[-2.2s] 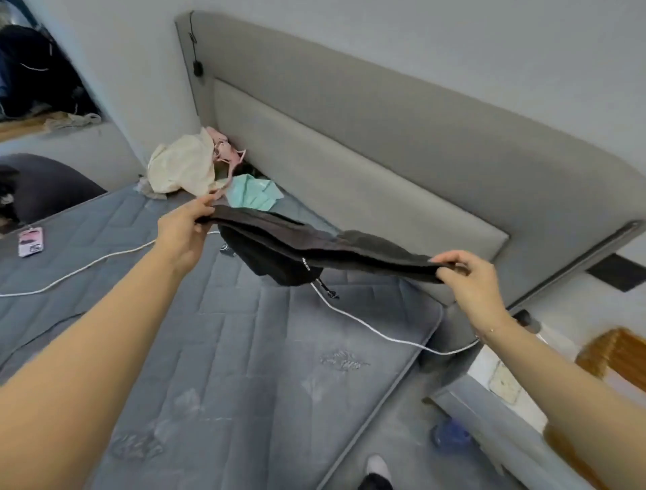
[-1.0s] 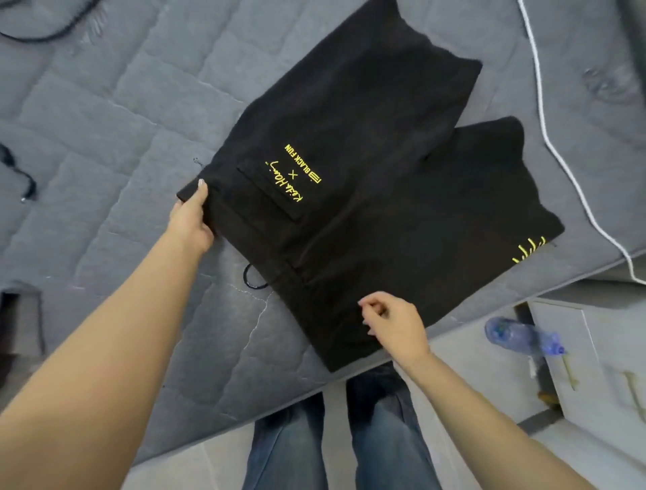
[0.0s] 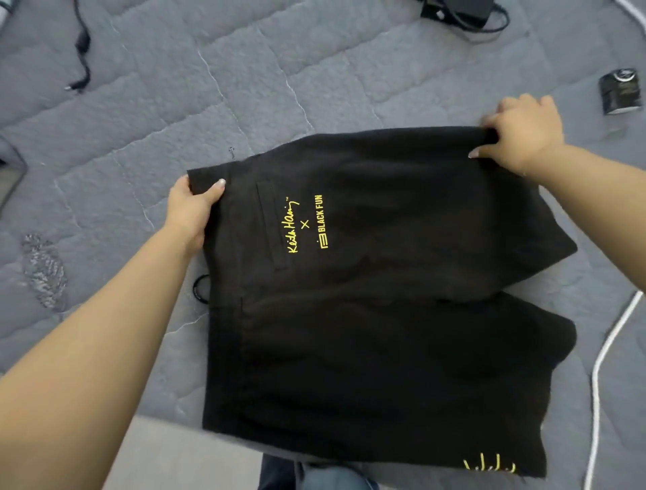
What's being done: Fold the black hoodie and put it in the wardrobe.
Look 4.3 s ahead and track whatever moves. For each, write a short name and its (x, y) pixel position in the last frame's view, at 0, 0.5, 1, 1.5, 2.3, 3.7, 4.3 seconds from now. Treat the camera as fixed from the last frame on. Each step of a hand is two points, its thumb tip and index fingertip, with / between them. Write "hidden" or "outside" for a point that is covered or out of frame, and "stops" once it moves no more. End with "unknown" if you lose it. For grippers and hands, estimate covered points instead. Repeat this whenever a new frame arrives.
black shorts with yellow print: (378, 298) (385, 407) (382, 389) (388, 382) (439, 395) (444, 382) (442, 375)
left hand: (224, 181)/(215, 173) (201, 382)/(207, 381) (207, 422)/(223, 415) (343, 465)/(353, 440) (520, 350)/(507, 312) (524, 433)/(525, 428) (448, 296)/(456, 296)
right hand: (473, 150)/(491, 135) (621, 444)/(603, 426) outside/(534, 484) (514, 474)/(510, 478) (523, 459)/(516, 448) (563, 324)/(563, 327) (574, 327)/(586, 304)

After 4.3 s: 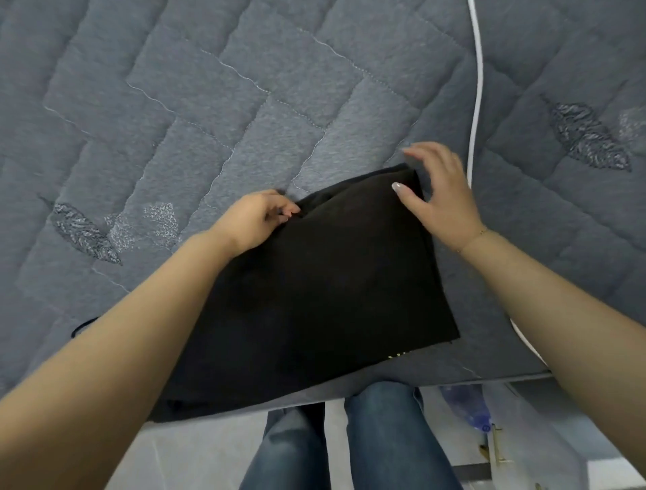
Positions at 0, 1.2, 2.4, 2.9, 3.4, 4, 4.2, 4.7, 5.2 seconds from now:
black shorts with yellow print: (298, 293) (295, 308) (325, 349) (299, 357) (161, 387) (153, 377) (183, 363) (193, 354) (168, 399)
left hand: (281, 219)/(295, 214) (290, 240)/(293, 231) (373, 294)/(386, 288) (410, 267)/(398, 264) (69, 339)/(82, 339) (102, 396)/(97, 382) (165, 406)/(158, 395) (201, 395)/(215, 401) (165, 445)/(174, 427)
right hand: (397, 185)/(403, 155) (404, 199)/(400, 190) (435, 337)/(432, 329) (430, 349)/(434, 352) (134, 455)/(139, 447) (191, 357)/(184, 336) (195, 305)/(207, 264) (179, 314)/(172, 275) (159, 379)/(153, 353)

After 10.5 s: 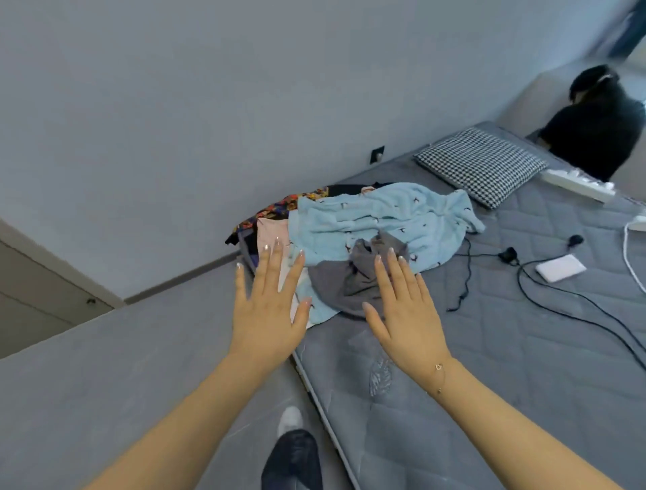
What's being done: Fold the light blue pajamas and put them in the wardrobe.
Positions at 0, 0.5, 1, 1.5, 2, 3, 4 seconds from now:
light blue fleece pajama top: (378, 222) (378, 222) (378, 231) (374, 214) (355, 252) (378, 228) outside
crumpled gray garment: (355, 278) (355, 278) (361, 285) (392, 324) (392, 324) (392, 324) hidden
left hand: (307, 299)/(299, 254) (346, 241)/(347, 224) (381, 235)/(380, 223) (366, 243)/(365, 245) (369, 226)/(368, 220) (392, 151)/(398, 156) unknown
right hand: (365, 302)/(380, 258) (364, 256)/(382, 236) (383, 280)/(386, 273) (404, 261)/(402, 258) (373, 287)/(371, 288) (464, 240)/(455, 232) unknown

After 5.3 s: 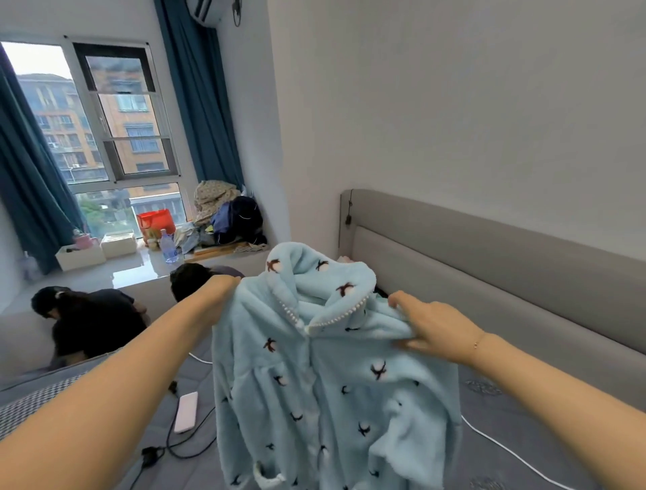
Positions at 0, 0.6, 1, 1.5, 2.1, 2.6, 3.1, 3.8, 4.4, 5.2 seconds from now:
light blue fleece pajama top: (328, 384) (330, 354) (346, 358) (460, 348) (556, 272) (431, 446) outside outside outside outside
left hand: (238, 286)/(250, 287) (242, 213)/(246, 227) (276, 260)/(283, 257) (402, 254)/(403, 263) (479, 228)/(484, 235) (366, 423)/(357, 439) outside outside outside outside
right hand: (390, 344)/(388, 307) (398, 266)/(419, 271) (439, 247)/(426, 263) (539, 269)/(522, 273) (622, 246)/(615, 261) outside outside outside outside outside

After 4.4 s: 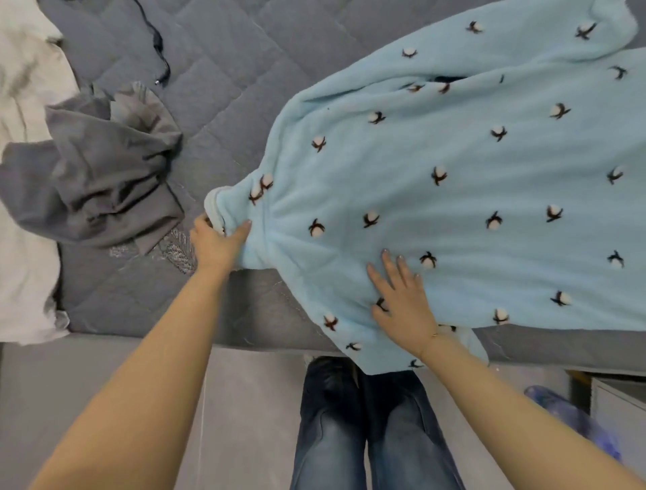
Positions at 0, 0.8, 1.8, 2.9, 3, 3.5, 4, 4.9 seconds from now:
light blue fleece pajama top: (454, 192) (466, 218) (466, 251) (488, 182) (488, 185) (485, 196) (493, 185) (475, 172)
left hand: (250, 224)/(217, 217) (354, 331)/(350, 323) (347, 375)/(332, 374) (369, 216)/(377, 223) (382, 239)/(366, 241) (407, 321)/(405, 310) (504, 160)/(494, 153) (413, 145)/(434, 174)
right hand: (375, 297)/(371, 259) (617, 288)/(587, 281) (622, 356)/(616, 354) (597, 230)/(601, 223) (600, 242)/(609, 229) (487, 359)/(485, 326) (600, 216)/(612, 189) (586, 106)/(571, 148)

